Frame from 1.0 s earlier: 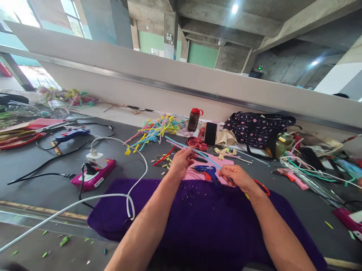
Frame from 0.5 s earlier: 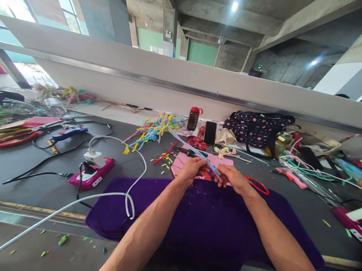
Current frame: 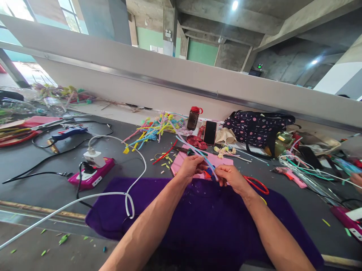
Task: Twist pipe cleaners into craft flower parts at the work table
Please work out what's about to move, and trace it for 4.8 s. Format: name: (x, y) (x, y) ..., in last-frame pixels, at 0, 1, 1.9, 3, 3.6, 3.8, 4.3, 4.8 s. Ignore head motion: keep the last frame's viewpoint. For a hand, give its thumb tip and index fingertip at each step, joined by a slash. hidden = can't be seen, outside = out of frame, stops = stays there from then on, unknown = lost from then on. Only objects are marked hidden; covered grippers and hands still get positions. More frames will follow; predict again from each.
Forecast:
light blue pipe cleaner: (199, 153) (193, 149) (195, 154) (198, 153) (196, 151) (195, 151) (186, 145) (194, 143)
pale pink pipe cleaner: (194, 149) (189, 146) (196, 151) (199, 152) (199, 150) (198, 150) (186, 144) (193, 142)
left hand: (205, 158)/(207, 160) (201, 153)/(201, 156) (207, 158)/(207, 164) (211, 166)/(210, 170) (211, 162)/(211, 169) (209, 161)/(210, 165) (197, 149)/(200, 151) (203, 152)/(209, 156)
right hand: (215, 171)/(216, 177) (221, 164)/(221, 169) (215, 169)/(216, 176) (214, 169)/(215, 177) (214, 170)/(217, 178) (213, 171)/(216, 179) (214, 170)/(214, 175) (176, 150)/(175, 152)

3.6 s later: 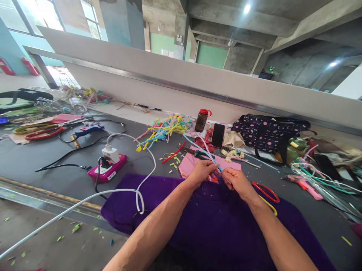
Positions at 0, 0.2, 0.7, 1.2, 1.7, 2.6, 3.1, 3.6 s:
light blue pipe cleaner: (205, 153) (204, 152) (196, 146) (204, 145) (199, 145) (199, 145) (200, 146) (196, 143)
pale pink pipe cleaner: (208, 152) (207, 152) (196, 145) (203, 144) (199, 142) stops
left hand: (219, 165)/(220, 171) (218, 163)/(218, 167) (206, 151)/(209, 153) (213, 154)/(219, 158) (207, 151)/(214, 156) (205, 150)/(213, 155) (205, 151)/(213, 156) (203, 151)/(210, 154)
right hand: (223, 173)/(225, 181) (221, 174)/(224, 182) (222, 172)/(222, 178) (185, 150)/(184, 153) (167, 156)/(168, 156) (169, 147)/(169, 149) (167, 155)/(167, 156) (161, 141)/(162, 139)

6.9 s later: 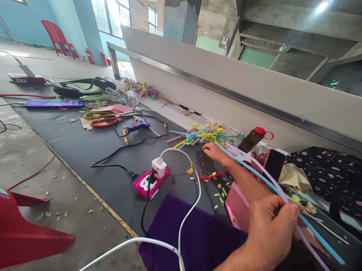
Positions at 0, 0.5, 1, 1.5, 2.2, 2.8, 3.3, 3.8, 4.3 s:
light blue pipe cleaner: (280, 194) (278, 193) (276, 191) (273, 190) (281, 197) (283, 198) (294, 204) stops
pale pink pipe cleaner: (280, 190) (279, 190) (277, 190) (273, 190) (278, 189) (298, 197) (317, 211) (309, 209) (305, 203)
blue pipe cleaner flower with stem: (187, 140) (190, 136) (190, 126) (206, 144) stops
right hand: (205, 151)/(202, 151) (200, 142)/(198, 140) (217, 129)/(215, 128) (232, 134)/(230, 131) (272, 176)/(259, 175) (322, 249)/(301, 227) (333, 269)/(322, 265) (314, 258)/outside (313, 210)/(308, 208)

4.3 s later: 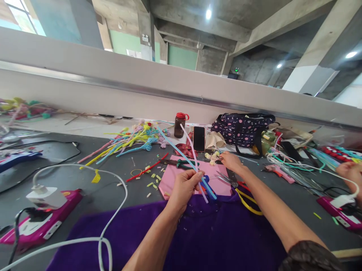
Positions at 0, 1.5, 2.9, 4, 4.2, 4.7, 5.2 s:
light blue pipe cleaner: (189, 162) (192, 162) (191, 163) (191, 162) (188, 162) (183, 158) (196, 161)

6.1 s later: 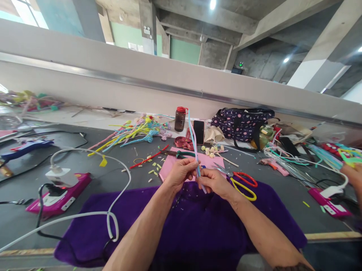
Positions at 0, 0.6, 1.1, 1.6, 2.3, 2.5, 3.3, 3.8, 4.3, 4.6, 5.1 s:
light blue pipe cleaner: (195, 148) (192, 152) (194, 154) (192, 153) (188, 153) (188, 154) (190, 159) (204, 148) (205, 152) (191, 156) (166, 158)
pale pink pipe cleaner: (194, 148) (193, 151) (194, 152) (194, 153) (191, 152) (191, 152) (190, 157) (160, 145) (142, 155) (144, 164) (144, 164)
left hand: (200, 163)/(199, 167) (200, 163)/(199, 165) (201, 164)/(200, 166) (200, 164)/(200, 167) (196, 160)/(198, 160) (196, 160)/(198, 161) (195, 161)/(195, 165) (163, 146)/(164, 146) (154, 149)/(155, 146) (183, 157)/(187, 155) (165, 154)/(169, 152)
right hand: (198, 179)/(198, 182) (197, 181)/(199, 186) (196, 183)/(198, 187) (196, 183)/(197, 188) (198, 177)/(198, 182) (199, 177)/(198, 182) (196, 180)/(200, 185) (218, 159)/(217, 163) (210, 166)/(209, 169) (202, 175)/(204, 181) (186, 160)/(187, 164)

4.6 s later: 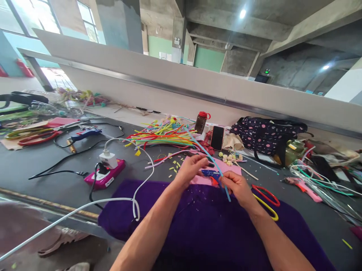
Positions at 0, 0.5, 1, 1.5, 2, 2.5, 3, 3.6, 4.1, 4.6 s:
light blue pipe cleaner: (212, 159) (190, 157) (190, 152) (190, 149) (194, 150) (192, 152) (195, 153) (193, 154) (187, 154) (171, 152)
bundle of multicolored pipe cleaners: (164, 137) (164, 137) (164, 137) (165, 138) (163, 147) (158, 141) (158, 147) stops
left hand: (205, 159)/(207, 158) (189, 153)/(192, 152) (194, 157)/(198, 157) (192, 158)/(197, 155) (194, 159)/(200, 157) (195, 158)/(200, 159) (197, 160)/(202, 159) (195, 159)/(200, 159) (190, 155)/(195, 155) (176, 151)/(179, 150)
right hand: (222, 179)/(223, 185) (207, 161)/(207, 166) unknown

